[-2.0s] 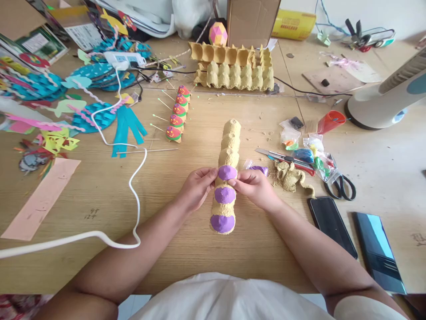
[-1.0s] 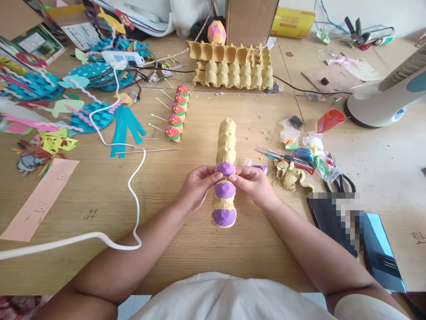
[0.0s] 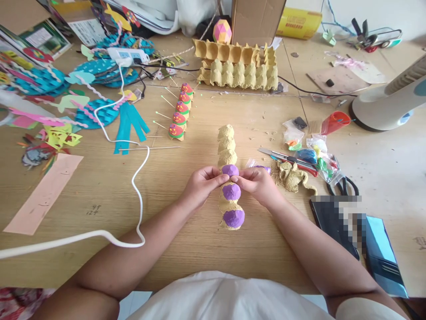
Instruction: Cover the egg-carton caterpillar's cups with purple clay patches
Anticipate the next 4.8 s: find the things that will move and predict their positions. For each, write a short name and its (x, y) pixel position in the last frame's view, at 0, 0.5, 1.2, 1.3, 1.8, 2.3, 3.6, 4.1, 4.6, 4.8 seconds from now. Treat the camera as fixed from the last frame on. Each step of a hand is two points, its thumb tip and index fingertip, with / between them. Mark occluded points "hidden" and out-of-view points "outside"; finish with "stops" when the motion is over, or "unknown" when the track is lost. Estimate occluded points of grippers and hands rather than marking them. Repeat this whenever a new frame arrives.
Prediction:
small plastic bag of purple clay: (260, 167) (260, 167) (260, 167) (260, 167) (258, 174) (258, 166) (251, 156) (244, 150) (248, 146) (250, 147)
left hand: (228, 176)/(221, 180) (226, 170)/(222, 173) (217, 176)/(218, 179) (213, 174)/(218, 173) (210, 169)/(212, 161) (217, 167)/(218, 165) (238, 161)/(235, 165) (239, 167)/(238, 171) (237, 165)/(238, 166) (238, 165)/(239, 161)
right hand: (228, 179)/(233, 185) (233, 176)/(229, 180) (239, 180)/(237, 183) (243, 177)/(239, 177) (255, 178)/(254, 166) (248, 167)/(250, 152) (243, 162)/(245, 168) (246, 164)/(243, 170) (247, 163)/(239, 163) (246, 164)/(237, 162)

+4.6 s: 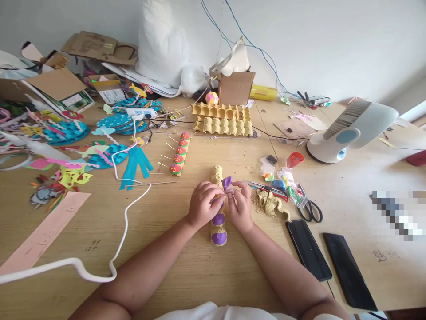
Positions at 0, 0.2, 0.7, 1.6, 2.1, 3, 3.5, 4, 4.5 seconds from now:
small plastic bag of purple clay: (227, 184) (228, 184) (228, 193) (231, 188) (229, 193) stops
left hand: (223, 195)/(224, 196) (224, 195)/(225, 192) (222, 197)/(225, 198) (216, 189)/(220, 188) (223, 193)/(226, 189) (226, 198)/(226, 194) stops
right hand: (231, 193)/(225, 193) (230, 194)/(223, 193) (229, 196)/(226, 196) (231, 191)/(233, 184) (237, 186)/(232, 188) (231, 192)/(231, 192) (230, 195)/(230, 193) (229, 195)/(229, 192) (228, 194)/(229, 196)

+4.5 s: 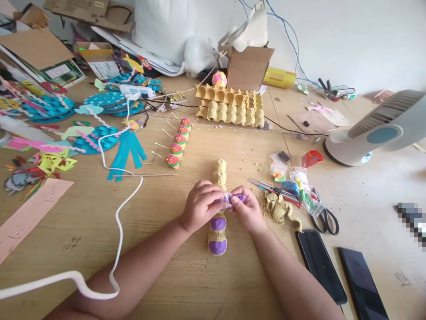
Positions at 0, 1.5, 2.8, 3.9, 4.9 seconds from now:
small plastic bag of purple clay: (234, 199) (240, 201) (244, 212) (253, 207) (257, 210)
small piece of purple clay: hidden hidden (218, 188) (222, 194) (231, 185)
left hand: (227, 201)/(228, 197) (228, 202)/(227, 198) (231, 218)/(218, 187) (193, 182)/(224, 193) (210, 189)/(213, 187)
right hand: (231, 197)/(232, 198) (233, 201)/(234, 202) (241, 209)/(241, 205) (243, 201)/(243, 190) (229, 188)/(228, 185)

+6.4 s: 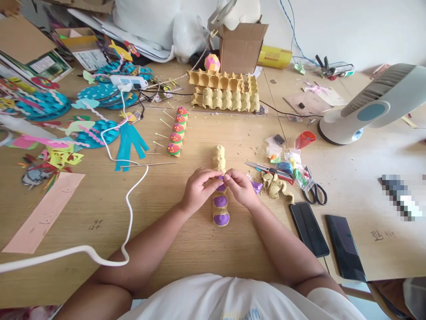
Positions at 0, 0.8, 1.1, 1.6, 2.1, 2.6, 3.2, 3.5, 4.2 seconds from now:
left hand: (221, 181)/(222, 174) (220, 180)/(220, 181) (219, 180)/(216, 185) (219, 181)/(220, 183) (216, 179)/(216, 184) (217, 179)/(219, 178) (215, 175)/(218, 170) (214, 174)/(216, 167) (215, 173)/(216, 174)

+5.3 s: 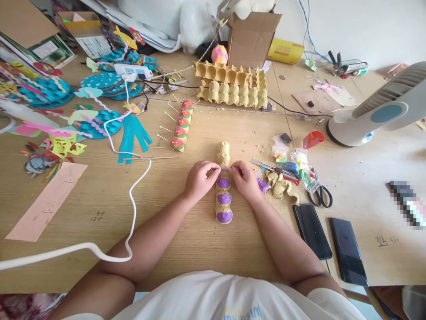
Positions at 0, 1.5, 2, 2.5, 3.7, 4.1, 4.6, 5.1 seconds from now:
left hand: (219, 169)/(220, 171) (218, 166)/(216, 160) (221, 169)/(218, 165) (222, 170)/(219, 166) (225, 173)/(219, 167) (223, 173)/(217, 166) (220, 170)/(217, 164) (221, 172)/(214, 167)
right hand: (233, 168)/(231, 170) (230, 174)/(232, 165) (228, 177)/(232, 166) (229, 176)/(232, 167) (227, 175)/(231, 167) (228, 175)/(231, 168) (233, 172)/(233, 167) (229, 174)/(231, 167)

